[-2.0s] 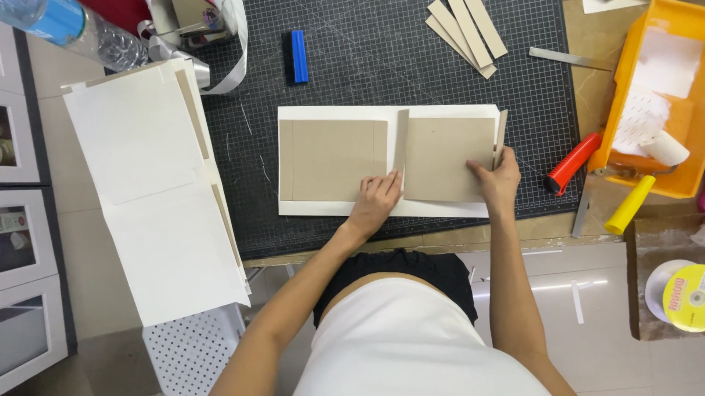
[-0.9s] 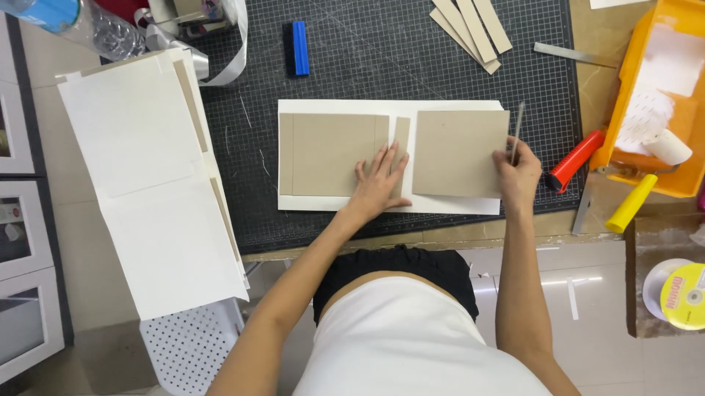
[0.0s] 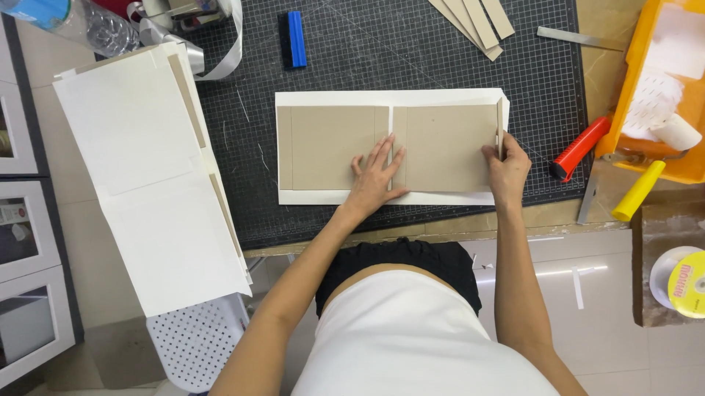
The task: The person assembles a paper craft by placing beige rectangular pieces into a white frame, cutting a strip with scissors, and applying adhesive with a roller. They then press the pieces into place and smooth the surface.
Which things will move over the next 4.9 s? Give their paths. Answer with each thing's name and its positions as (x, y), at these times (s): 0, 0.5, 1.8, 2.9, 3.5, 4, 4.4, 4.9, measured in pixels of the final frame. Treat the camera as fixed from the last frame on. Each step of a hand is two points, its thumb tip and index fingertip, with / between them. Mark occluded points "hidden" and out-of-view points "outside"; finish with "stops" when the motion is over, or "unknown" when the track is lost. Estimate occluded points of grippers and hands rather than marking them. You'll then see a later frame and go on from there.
right hand: (484, 148)/(494, 132) (480, 146)/(504, 131) (498, 153)/(506, 140) (496, 158)/(505, 143) (485, 162)/(506, 144) stops

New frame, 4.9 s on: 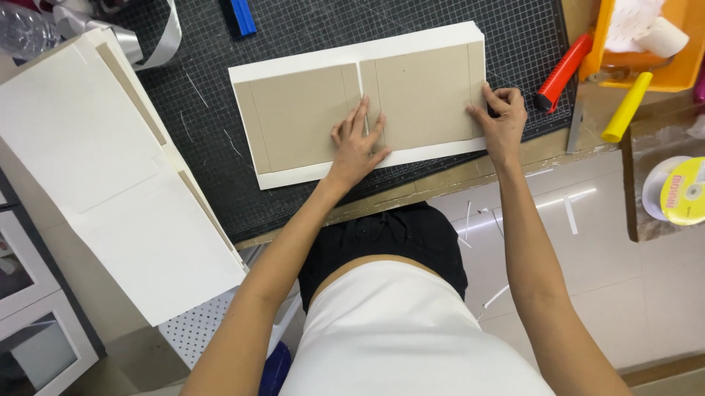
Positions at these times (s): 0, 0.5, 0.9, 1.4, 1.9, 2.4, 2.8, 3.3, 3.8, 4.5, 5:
glue roller with yellow handle: (644, 78) (644, 78) (644, 78) (644, 78) (644, 78) (644, 78) (644, 78) (644, 78) (644, 78) (644, 78) outside
left hand: (390, 149)/(385, 118) (389, 150)/(385, 121) (392, 151)/(384, 118) (392, 152)/(387, 120) (391, 151)/(387, 119) (390, 151)/(386, 120) (391, 152)/(386, 120) (392, 151)/(387, 118) (393, 151)/(387, 120) (412, 104)/(393, 98) (615, 88)/(623, 85)
right hand: (467, 106)/(486, 81) (466, 108)/(485, 83) (468, 109)/(487, 83) (470, 110)/(488, 83) (475, 106)/(490, 81) (476, 107)/(490, 83) (475, 106)/(489, 85) (488, 100)/(488, 84) (491, 101)/(490, 84) (619, 94)/(655, 64) (696, 37)/outside

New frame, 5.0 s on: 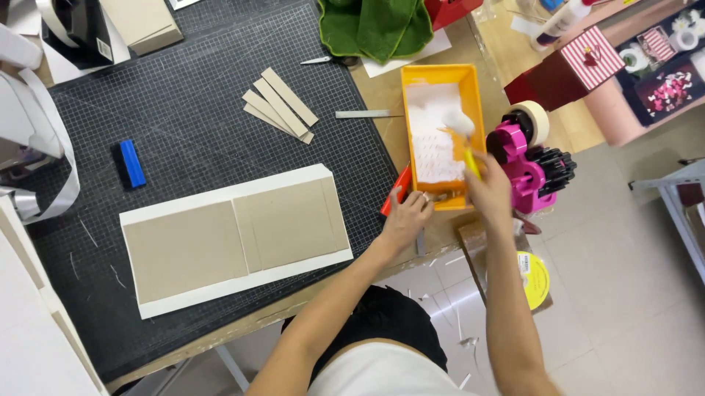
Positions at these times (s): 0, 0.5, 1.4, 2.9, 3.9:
glue roller with yellow handle: (467, 152) (438, 108) (456, 150) (458, 139) (459, 169)
right hand: (456, 174)/(465, 155) (440, 126)/(435, 115) (461, 166)/(456, 151) (464, 165)/(455, 149) (460, 178)/(459, 170)

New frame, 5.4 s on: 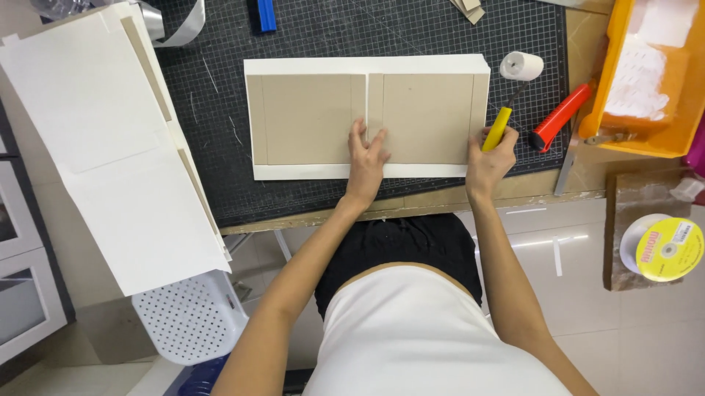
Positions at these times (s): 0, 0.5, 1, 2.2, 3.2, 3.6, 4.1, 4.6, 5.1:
left hand: (391, 153)/(389, 133) (389, 157)/(384, 134) (376, 161)/(384, 143) (374, 137)/(370, 128) (375, 136)/(371, 131) (376, 145)/(378, 135) (384, 146)/(384, 145) (454, 170)/(399, 142) (472, 165)/(403, 138)
right hand: (474, 139)/(494, 129) (472, 140)/(492, 129) (470, 139)/(493, 131) (472, 135)/(494, 129) (471, 135)/(494, 128) (472, 136)/(494, 129) (475, 140)/(496, 132) (490, 141)/(504, 131) (486, 144)/(502, 131)

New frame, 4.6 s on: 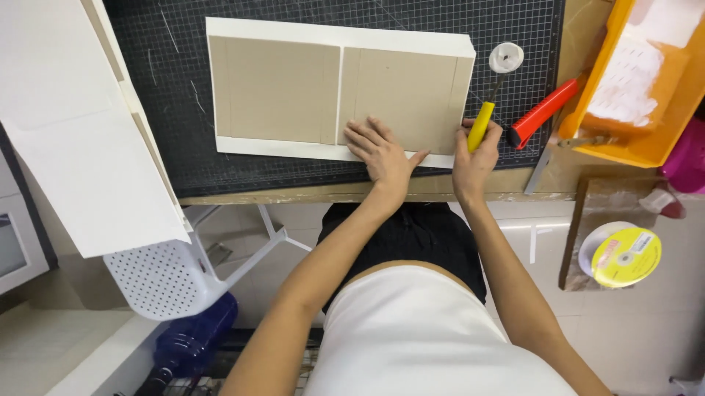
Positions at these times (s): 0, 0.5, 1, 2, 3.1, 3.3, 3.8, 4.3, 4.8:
glue roller with yellow handle: (488, 108) (478, 106) (435, 125) (449, 154) (467, 80) (455, 80) (380, 83) (400, 72) (433, 65)
left hand: (424, 157)/(369, 123) (442, 154)/(372, 119) (431, 148)/(376, 118) (395, 135)/(365, 116) (438, 154)/(369, 119) stops
right hand: (461, 131)/(476, 123) (456, 134)/(474, 123) (433, 150)/(431, 121) (452, 156)/(452, 140) (479, 105)/(477, 74) (472, 91)/(450, 79) (412, 98)/(389, 87) (423, 82)/(398, 74) (449, 69)/(433, 66)

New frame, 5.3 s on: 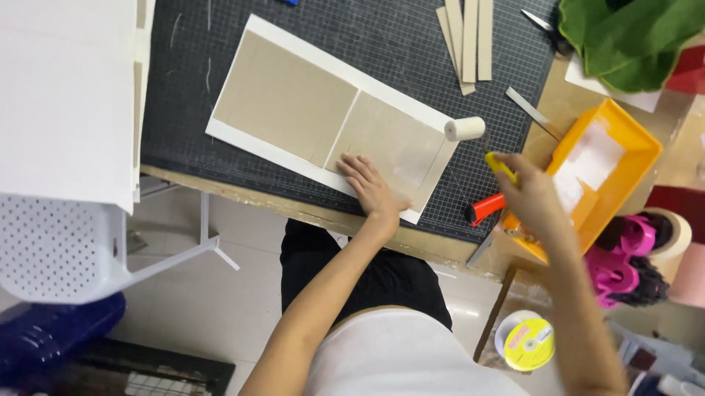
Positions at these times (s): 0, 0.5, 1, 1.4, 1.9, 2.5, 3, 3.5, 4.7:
glue roller with yellow handle: (491, 160) (427, 205) (444, 162) (417, 213) (410, 219) (417, 170) (388, 156) (360, 163) (352, 139)
left hand: (412, 206)/(358, 156) (385, 197)/(361, 161) (332, 188)/(348, 167) (331, 185)/(348, 167) (332, 183)/(346, 168) (331, 182)/(347, 168) (330, 179)/(345, 165) (322, 180)/(333, 170) (321, 179)/(333, 171)
right hand: (489, 174)/(487, 159) (422, 217)/(426, 202) (433, 181)/(441, 166) (410, 223)/(418, 209) (400, 237)/(408, 221) (406, 188)/(412, 177) (378, 172)/(387, 159) (354, 175)/(361, 163) (346, 149)/(351, 138)

